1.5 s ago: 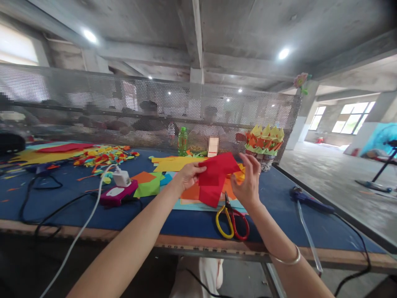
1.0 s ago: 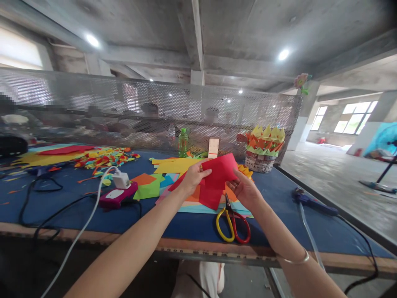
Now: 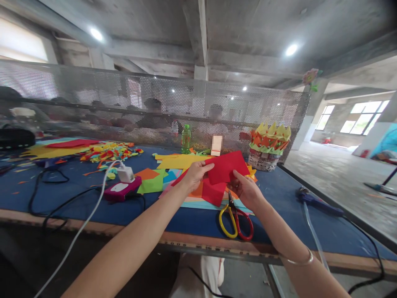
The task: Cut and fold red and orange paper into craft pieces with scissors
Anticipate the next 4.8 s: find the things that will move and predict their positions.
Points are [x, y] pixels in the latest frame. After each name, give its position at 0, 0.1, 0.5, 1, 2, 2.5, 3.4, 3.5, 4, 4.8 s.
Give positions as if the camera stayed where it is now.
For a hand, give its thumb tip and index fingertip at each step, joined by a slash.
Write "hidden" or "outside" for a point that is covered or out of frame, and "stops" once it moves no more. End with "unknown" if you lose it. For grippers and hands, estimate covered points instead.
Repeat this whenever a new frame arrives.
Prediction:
red paper piece: [226, 168] [226, 168] [227, 169] [228, 170] [228, 170] [228, 170] [226, 170] [226, 169] [217, 164] [199, 148]
scissors with yellow and red handles: [234, 217] [234, 217] [234, 217] [234, 217] [234, 217] [234, 217] [234, 217] [234, 217] [231, 214] [226, 178]
left hand: [217, 165]/[215, 167] [218, 165]/[215, 166] [220, 166]/[216, 168] [220, 166]/[216, 168] [219, 164]/[217, 168] [219, 164]/[218, 167] [223, 171]/[222, 170] [223, 171]/[221, 170] [216, 166]/[214, 164] [198, 151]/[197, 149]
right hand: [231, 170]/[233, 175] [231, 169]/[233, 175] [225, 176]/[227, 174] [226, 174]/[227, 175] [225, 175]/[227, 176] [226, 175]/[227, 176] [224, 176]/[225, 174] [224, 175]/[224, 175] [233, 217]/[238, 213] [220, 169]/[221, 177]

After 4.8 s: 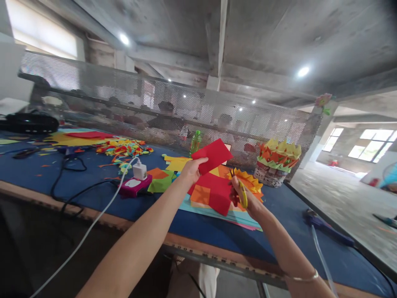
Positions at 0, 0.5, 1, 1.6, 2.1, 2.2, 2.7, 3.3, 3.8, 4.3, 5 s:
red paper piece: [212, 156] [219, 161] [220, 161] [221, 163] [222, 163] [221, 163] [222, 163] [223, 164] [223, 163] [224, 165] [226, 169]
left hand: [211, 159]/[210, 156] [215, 164]/[216, 161] [217, 164]/[218, 161] [218, 165]/[219, 162] [218, 165]/[219, 162] [218, 165]/[219, 162] [219, 165]/[219, 163] [219, 166]/[220, 163] [220, 166]/[220, 163] [221, 167]/[222, 164] [224, 170]/[224, 167]
right hand: [232, 179]/[230, 187] [226, 185]/[228, 191] [227, 184]/[228, 190] [227, 185]/[229, 191] [227, 185]/[230, 194] [227, 186]/[230, 193] [227, 186]/[231, 194] [227, 186]/[229, 194] [226, 187]/[232, 195] stops

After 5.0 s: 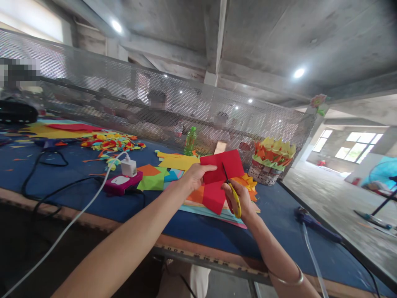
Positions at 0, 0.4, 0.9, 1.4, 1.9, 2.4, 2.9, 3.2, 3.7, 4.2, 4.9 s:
red paper piece: [221, 166] [221, 166] [221, 170] [220, 170] [222, 173] [222, 175] [222, 176] [222, 177] [219, 178] [207, 167] [211, 171]
scissors with yellow and red handles: [231, 190] [231, 189] [231, 189] [231, 189] [233, 190] [233, 190] [233, 190] [234, 190] [236, 193] [227, 205] [224, 209]
small red paper offcut: hidden hidden hidden hidden hidden hidden hidden hidden [239, 174] [242, 189] [245, 206]
left hand: [219, 167]/[219, 164] [219, 167]/[219, 164] [221, 172]/[220, 169] [222, 171]/[221, 169] [225, 175]/[222, 172] [225, 178]/[224, 172] [226, 178]/[224, 174] [226, 178]/[225, 175] [227, 180]/[224, 178] [212, 167]/[210, 165] [218, 172]/[216, 168]
right hand: [222, 184]/[228, 194] [222, 184]/[231, 194] [223, 184]/[230, 194] [222, 184]/[230, 194] [224, 182]/[232, 195] [225, 182]/[233, 195] [226, 182]/[234, 195] [226, 182]/[233, 195] [229, 180]/[234, 196] [220, 197]/[223, 197] [241, 205]/[247, 204]

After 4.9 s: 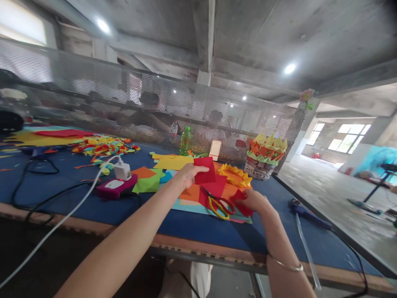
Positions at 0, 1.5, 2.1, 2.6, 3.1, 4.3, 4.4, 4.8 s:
red paper piece: [205, 170] [218, 182] [222, 181] [221, 178] [215, 171] stops
small red paper offcut: [241, 201] [226, 182] [227, 180] hidden hidden hidden hidden hidden
left hand: [212, 170]/[210, 166] [224, 190]/[224, 184] [229, 183]/[228, 183] [222, 178]/[225, 178] [215, 170]/[219, 170] [219, 170]/[225, 168] [220, 170]/[226, 168] [217, 169]/[215, 172]
right hand: [236, 201]/[242, 200] [226, 175]/[229, 181] [228, 175]/[231, 180] [241, 172]/[234, 174] [224, 176]/[222, 182] [216, 183]/[216, 187] [216, 183]/[216, 187] [220, 180]/[218, 182]

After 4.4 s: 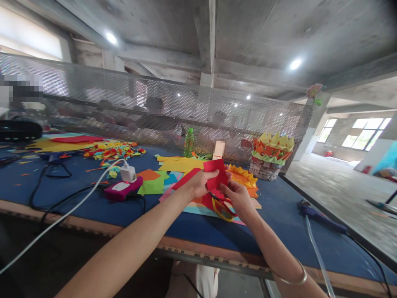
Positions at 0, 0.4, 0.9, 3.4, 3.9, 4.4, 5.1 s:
red paper piece: [216, 174] [218, 173] [219, 185] [221, 175] [219, 177] [227, 172] [227, 172]
left hand: [222, 170]/[228, 169] [220, 170]/[218, 173] [222, 183]/[213, 185] [224, 177]/[221, 176] [228, 177]/[226, 176] [223, 168]/[224, 172] [222, 168]/[221, 173]
right hand: [219, 184]/[219, 188] [223, 181]/[221, 183] [217, 195]/[226, 165] [227, 180]/[225, 186] [224, 182]/[222, 186] [228, 179]/[228, 180] [227, 179]/[226, 179]

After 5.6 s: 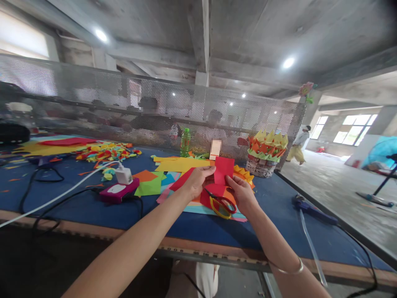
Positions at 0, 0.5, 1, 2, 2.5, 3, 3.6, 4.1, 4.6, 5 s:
red paper piece: [223, 171] [220, 173] [226, 178] [222, 176] [227, 175] [226, 174] [223, 176] [220, 177] [213, 171] [203, 165]
left hand: [219, 168]/[218, 172] [222, 172]/[221, 173] [223, 178]/[225, 177] [223, 177]/[221, 176] [221, 180]/[220, 178] [221, 184]/[225, 178] [225, 173]/[225, 173] [225, 177]/[222, 175] [218, 171]/[217, 169] [207, 163]/[206, 161]
right hand: [225, 176]/[223, 177] [224, 176]/[222, 178] [216, 196]/[246, 157] [225, 176]/[222, 175] [228, 175]/[227, 176] [229, 176]/[228, 179] [226, 177]/[223, 177] [223, 179]/[221, 178] [221, 185]/[223, 190] [219, 200]/[217, 194]

